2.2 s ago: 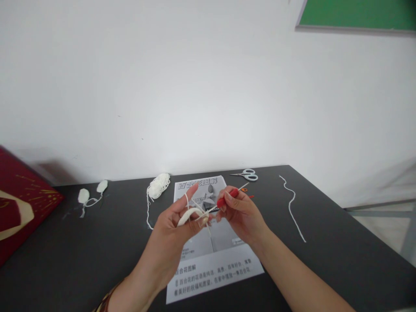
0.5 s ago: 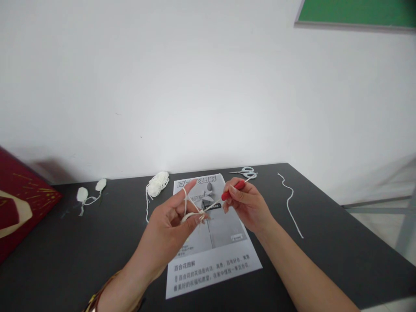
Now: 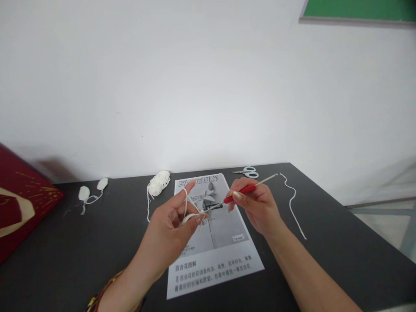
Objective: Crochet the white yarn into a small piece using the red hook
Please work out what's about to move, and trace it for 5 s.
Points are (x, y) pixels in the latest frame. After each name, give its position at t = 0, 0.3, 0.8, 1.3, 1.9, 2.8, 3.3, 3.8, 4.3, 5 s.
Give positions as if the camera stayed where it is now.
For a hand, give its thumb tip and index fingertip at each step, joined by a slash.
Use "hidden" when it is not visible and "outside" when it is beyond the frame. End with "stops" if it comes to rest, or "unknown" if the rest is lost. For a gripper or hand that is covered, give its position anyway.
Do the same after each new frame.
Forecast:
red crochet hook: (240, 192) (235, 193) (223, 199) (231, 196) (240, 193) (237, 219) (224, 242) (229, 230) (231, 205) (226, 235)
white crochet piece in progress: (196, 217) (196, 217) (197, 214) (200, 221) (201, 222) (192, 214) (189, 204) (188, 202) (192, 200) (190, 197)
left hand: (206, 212)/(191, 181) (209, 213)/(189, 181) (212, 211)/(190, 180) (214, 216)/(196, 186) (213, 218)/(195, 185) (205, 209)/(189, 182) (200, 199)/(181, 178) (197, 199)/(178, 176) (196, 198)/(179, 176) (196, 194)/(174, 172)
right hand: (233, 193)/(233, 196) (229, 192)/(229, 196) (220, 196)/(216, 199) (227, 194)/(227, 199) (237, 193)/(237, 196) (224, 220)/(220, 223) (218, 235)/(204, 230) (219, 221)/(208, 219) (218, 207)/(213, 203) (218, 228)/(204, 217)

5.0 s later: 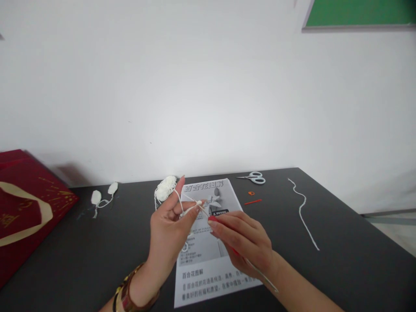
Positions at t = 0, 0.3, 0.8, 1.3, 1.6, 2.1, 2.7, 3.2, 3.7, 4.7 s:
red crochet hook: (231, 245) (234, 239) (250, 217) (239, 201) (233, 203) (230, 204) (229, 212) (232, 236) (233, 212) (241, 208)
white crochet piece in progress: (196, 205) (196, 206) (202, 213) (202, 215) (202, 209) (196, 211) (200, 214) (201, 214) (198, 216) (195, 222)
left hand: (202, 203)/(181, 179) (203, 204)/(182, 179) (210, 212)/(195, 185) (212, 215)/(202, 190) (209, 211)/(198, 185) (204, 209)/(197, 185) (209, 212)/(197, 188) (207, 214)/(205, 193) (206, 216)/(203, 193) (203, 221)/(206, 198)
right hand: (224, 237)/(210, 226) (225, 232)/(214, 224) (236, 218)/(231, 215) (234, 197)/(231, 205) (230, 197)/(224, 202) (227, 198)/(223, 203) (222, 209)/(218, 208) (223, 232)/(211, 225) (226, 214)/(221, 210) (236, 211)/(233, 209)

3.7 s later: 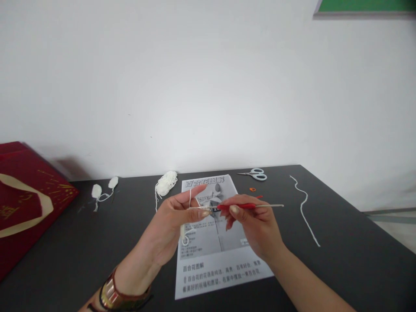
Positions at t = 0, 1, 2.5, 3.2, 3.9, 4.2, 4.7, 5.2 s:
red crochet hook: (237, 206) (246, 201) (234, 199) (232, 201) (235, 226) (239, 209) (246, 201) (248, 202)
white crochet piece in progress: (201, 210) (198, 216) (200, 208) (200, 208) (199, 207) (197, 205) (195, 207) (192, 212)
left hand: (209, 210)/(206, 187) (207, 215)/(209, 192) (213, 205)/(206, 184) (213, 203)/(200, 182) (211, 205)/(205, 181) (208, 206)/(208, 183) (205, 208)/(205, 183) (204, 218)/(211, 190)
right hand: (229, 208)/(225, 204) (240, 205)/(237, 203) (231, 194)/(226, 197) (229, 196)/(223, 197) (227, 224)/(217, 216) (227, 209)/(223, 205) (241, 200)/(236, 199) (244, 202)/(240, 202)

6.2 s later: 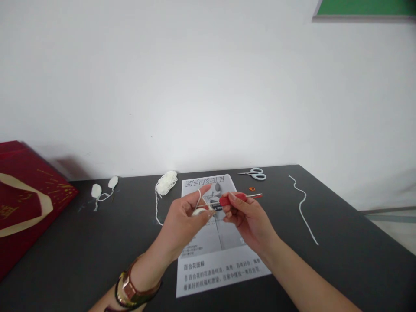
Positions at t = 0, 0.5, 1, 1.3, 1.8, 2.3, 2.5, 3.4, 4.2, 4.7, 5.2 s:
red crochet hook: (233, 198) (232, 199) (231, 200) (233, 198) (234, 199) (232, 223) (234, 206) (251, 201) (244, 237) (237, 236) (230, 235)
white crochet piece in progress: (202, 210) (203, 207) (204, 208) (205, 209) (206, 206) (201, 203) (201, 203) (201, 217) (198, 210) (197, 203) (197, 202)
left hand: (217, 209)/(213, 188) (216, 207)/(212, 187) (216, 210)/(213, 189) (217, 209)/(210, 189) (217, 208)/(206, 187) (209, 202)/(204, 183) (210, 203)/(206, 185) (217, 220)/(217, 215) (211, 208)/(202, 187) (207, 200)/(195, 183) (207, 199)/(193, 182)
right hand: (229, 194)/(224, 197) (229, 194)/(223, 197) (229, 194)/(224, 198) (230, 193)/(225, 196) (229, 195)/(225, 198) (225, 220)/(216, 212) (227, 206)/(224, 201) (246, 200)/(243, 204) (230, 232)/(221, 228) (226, 231)/(216, 220) (224, 231)/(213, 218)

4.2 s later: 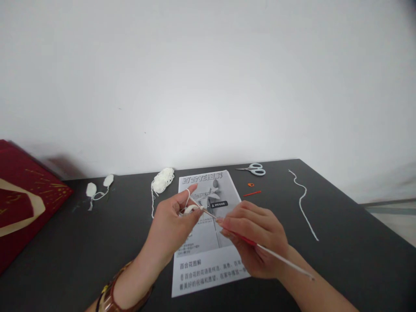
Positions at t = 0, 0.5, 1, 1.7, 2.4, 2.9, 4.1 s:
red crochet hook: (242, 237) (234, 236) (227, 235) (235, 215) (227, 233) (236, 231) (235, 194)
white crochet piece in progress: (193, 208) (192, 200) (192, 200) (195, 200) (193, 198) (193, 198) (197, 205)
left hand: (207, 206)/(198, 184) (203, 197)/(191, 180) (202, 196)/(188, 178) (200, 198)/(188, 177) (199, 196)/(186, 171) (198, 197)/(193, 179) (204, 206)/(203, 179)
right hand: (227, 232)/(217, 229) (223, 230)/(211, 219) (221, 230)/(208, 217) (224, 214)/(215, 209) (226, 235)/(210, 222) (228, 226)/(214, 216) (233, 187)/(227, 195)

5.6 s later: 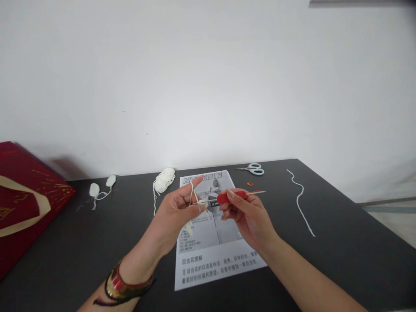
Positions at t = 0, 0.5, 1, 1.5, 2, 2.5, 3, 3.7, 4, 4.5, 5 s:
red crochet hook: (231, 197) (227, 197) (229, 196) (226, 199) (237, 220) (238, 209) (243, 201) (250, 201) (247, 191) (234, 193) (232, 217)
white crochet piece in progress: (199, 205) (193, 202) (190, 198) (197, 207) (197, 199) (193, 196) (186, 192) (185, 197) (191, 202) (199, 203) (195, 192)
left hand: (207, 204)/(203, 177) (204, 201)/(202, 175) (203, 196)/(193, 176) (206, 202)/(194, 180) (208, 196)/(191, 175) (206, 197)/(200, 174) (198, 193)/(192, 169) (199, 206)/(199, 179) (205, 207)/(204, 180) (208, 202)/(201, 181) (205, 196)/(203, 177)
right hand: (228, 190)/(223, 195) (226, 190)/(222, 195) (227, 190)/(222, 193) (224, 194)/(219, 196) (223, 212)/(216, 201) (226, 209)/(220, 201) (235, 201)/(230, 195) (241, 202)/(235, 201) (244, 188)/(238, 191) (231, 188)/(225, 189) (228, 216)/(215, 209)

